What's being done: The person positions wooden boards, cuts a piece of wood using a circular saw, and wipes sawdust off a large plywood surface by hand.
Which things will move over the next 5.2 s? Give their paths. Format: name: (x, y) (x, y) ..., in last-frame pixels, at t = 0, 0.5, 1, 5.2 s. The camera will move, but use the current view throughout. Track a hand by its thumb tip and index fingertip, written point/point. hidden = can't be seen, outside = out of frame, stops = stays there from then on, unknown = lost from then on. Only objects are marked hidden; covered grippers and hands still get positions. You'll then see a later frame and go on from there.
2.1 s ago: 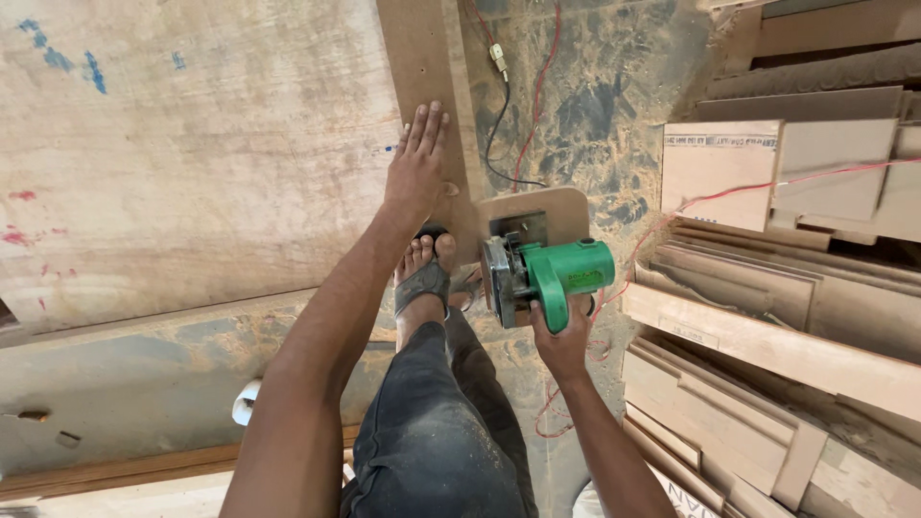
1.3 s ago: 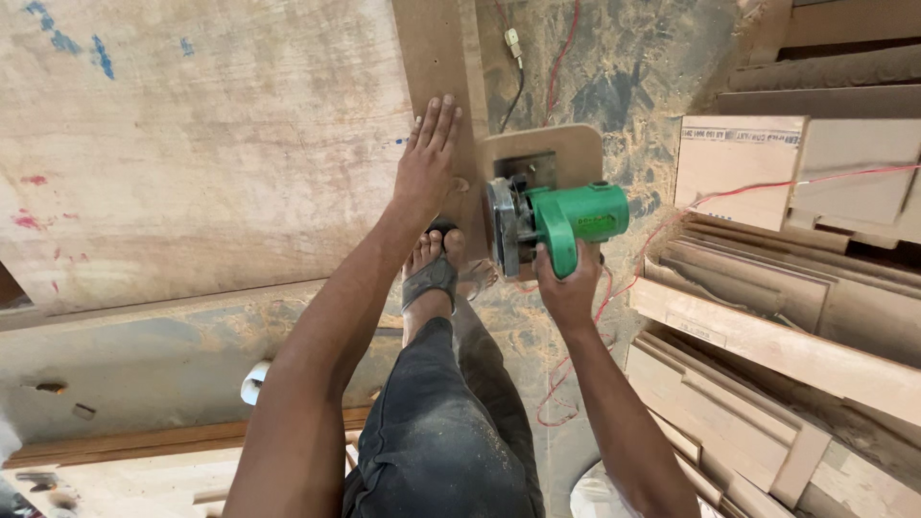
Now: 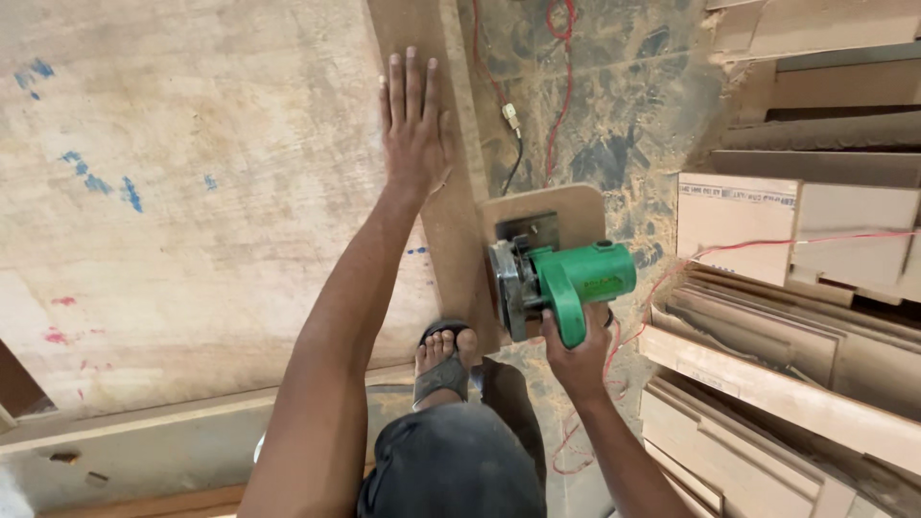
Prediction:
green circular saw with wooden base: (555, 273) (553, 227) (551, 195) (554, 238)
long brown wooden strip: (429, 173) (429, 152) (427, 136) (432, 120)
right hand: (547, 312)/(560, 304) (541, 267)/(551, 265) (538, 234)/(551, 229) (544, 287)/(554, 283)

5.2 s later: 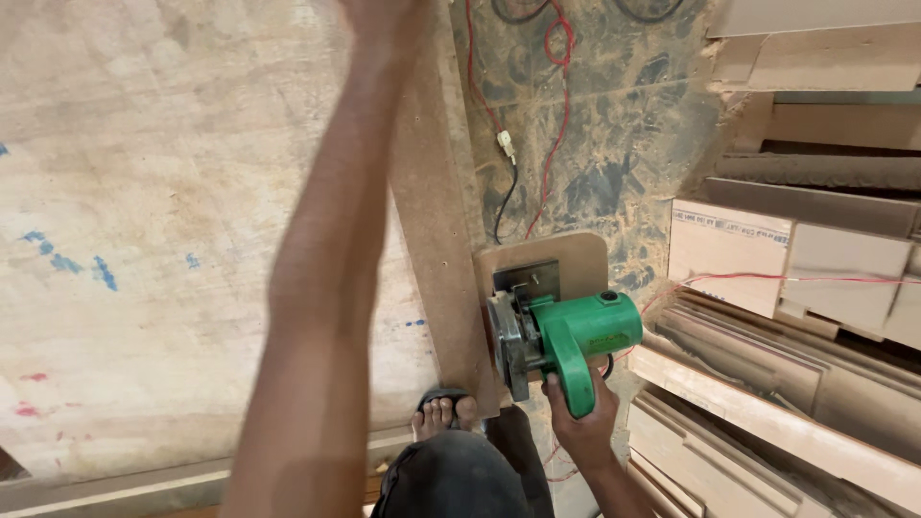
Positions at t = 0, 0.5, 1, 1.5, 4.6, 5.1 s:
green circular saw with wooden base: (558, 322) (553, 292) (549, 223) (538, 93) outside outside
long brown wooden strip: (429, 194) (415, 153) (408, 123) (406, 103) outside outside
right hand: (549, 377)/(559, 371) (546, 347)/(557, 339) (537, 275)/(550, 272) (523, 150)/(535, 147) (654, 12)/(643, 23) outside

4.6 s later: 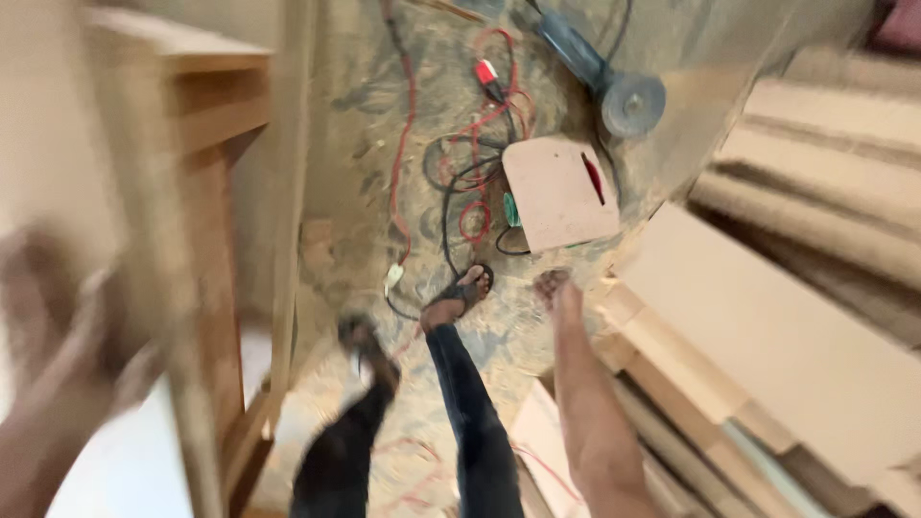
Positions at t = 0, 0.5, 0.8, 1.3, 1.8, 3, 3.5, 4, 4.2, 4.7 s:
long brown wooden strip: (101, 216) (61, 292) hidden hidden hidden hidden hidden hidden hidden hidden
left hand: (167, 336)/(93, 245) (195, 363)/(71, 340) (3, 357)/outside unknown
right hand: (558, 258)/(547, 259) (330, 204)/(315, 95) unknown

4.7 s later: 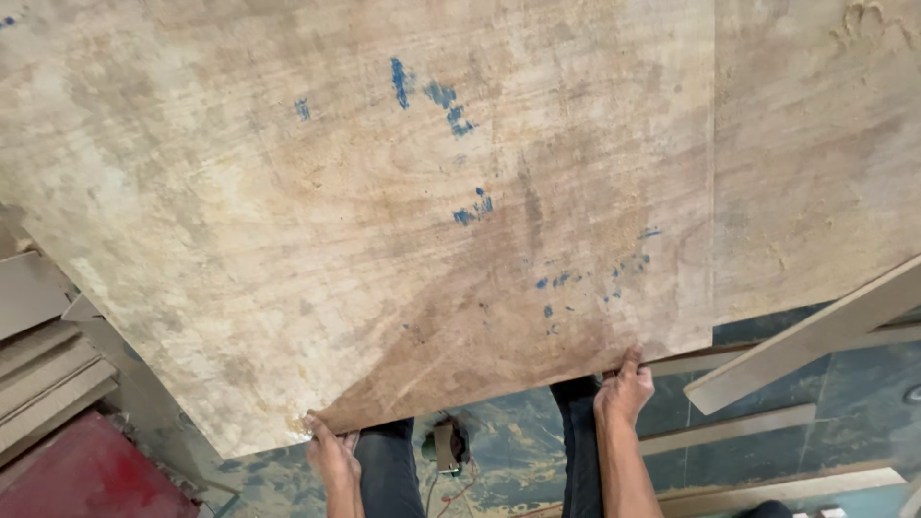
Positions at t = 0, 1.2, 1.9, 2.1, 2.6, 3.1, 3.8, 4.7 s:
large plywood sheet with blue paint marks: (396, 108) (395, 136) (401, 132) (391, 143) (393, 166) (315, 314) (343, 265) (382, 153)
left hand: (310, 418)/(320, 408) (320, 423)/(328, 417) (329, 420)/(341, 414) (329, 420)/(331, 416) (318, 422)/(322, 411) (258, 463)/(247, 450) (266, 446)/(272, 425) (273, 439)/(293, 423)
right hand: (639, 344)/(626, 359) (623, 337)/(623, 336) (622, 338)/(626, 336) (624, 335)/(634, 339) (618, 318)/(613, 307) (365, 411)/(377, 379) (300, 389)/(306, 355) (566, 342)/(575, 320)

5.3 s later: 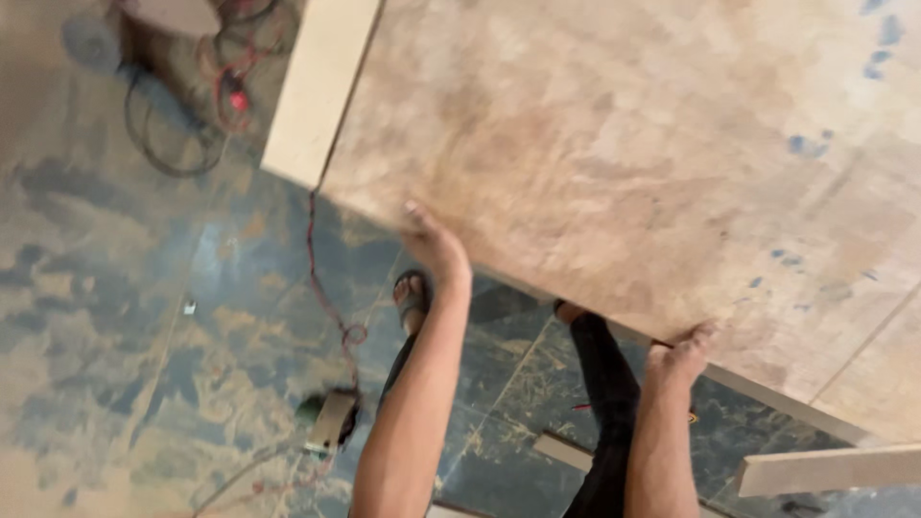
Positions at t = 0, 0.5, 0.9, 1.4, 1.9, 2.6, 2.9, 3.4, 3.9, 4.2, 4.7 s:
large plywood sheet with blue paint marks: (748, 65) (731, 123) (717, 140) (752, 40) (791, 10) stops
left hand: (415, 203)/(416, 205) (372, 210)/(333, 207) (366, 198)/(370, 195) (350, 176)/(380, 144) (770, 397)/(765, 364) outside outside outside outside outside outside
right hand: (724, 323)/(714, 304) (736, 334)/(717, 305) (737, 361)/(717, 315) (697, 363)/(672, 334) (654, 454)/(639, 439) outside outside outside outside outside outside

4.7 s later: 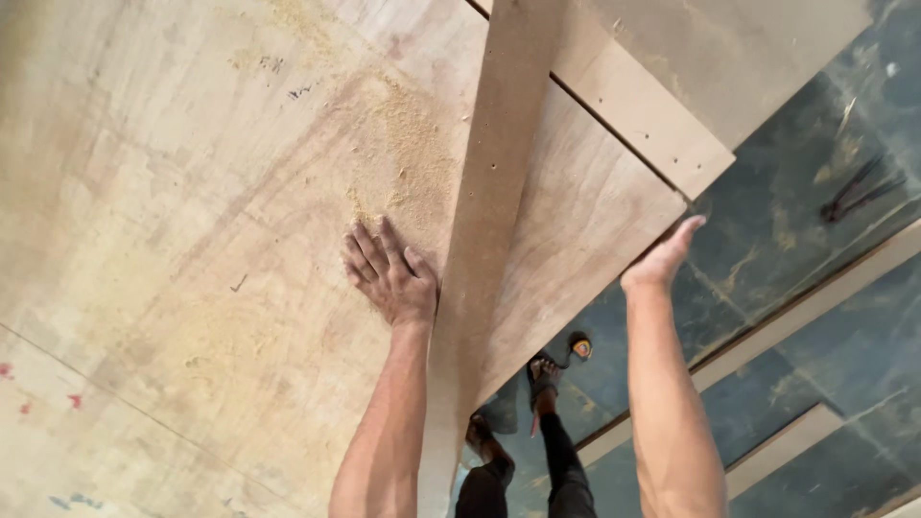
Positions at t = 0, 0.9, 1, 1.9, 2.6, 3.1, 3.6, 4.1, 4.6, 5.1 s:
long brown wooden strip: (486, 201) (486, 201) (486, 201) (720, 367) hidden hidden hidden hidden hidden hidden
large plywood sheet with blue paint marks: (72, 453) (72, 453) (72, 453) (72, 453) (72, 453) (72, 453) (72, 453) (161, 471) (99, 472) (92, 465)
left hand: (409, 250)/(379, 218) (379, 471)/(368, 460) outside outside outside outside outside outside outside outside
right hand: (710, 222)/(670, 187) (486, 481)/(481, 475) (456, 516)/(457, 501) outside (487, 511)/(488, 514) outside outside outside outside outside

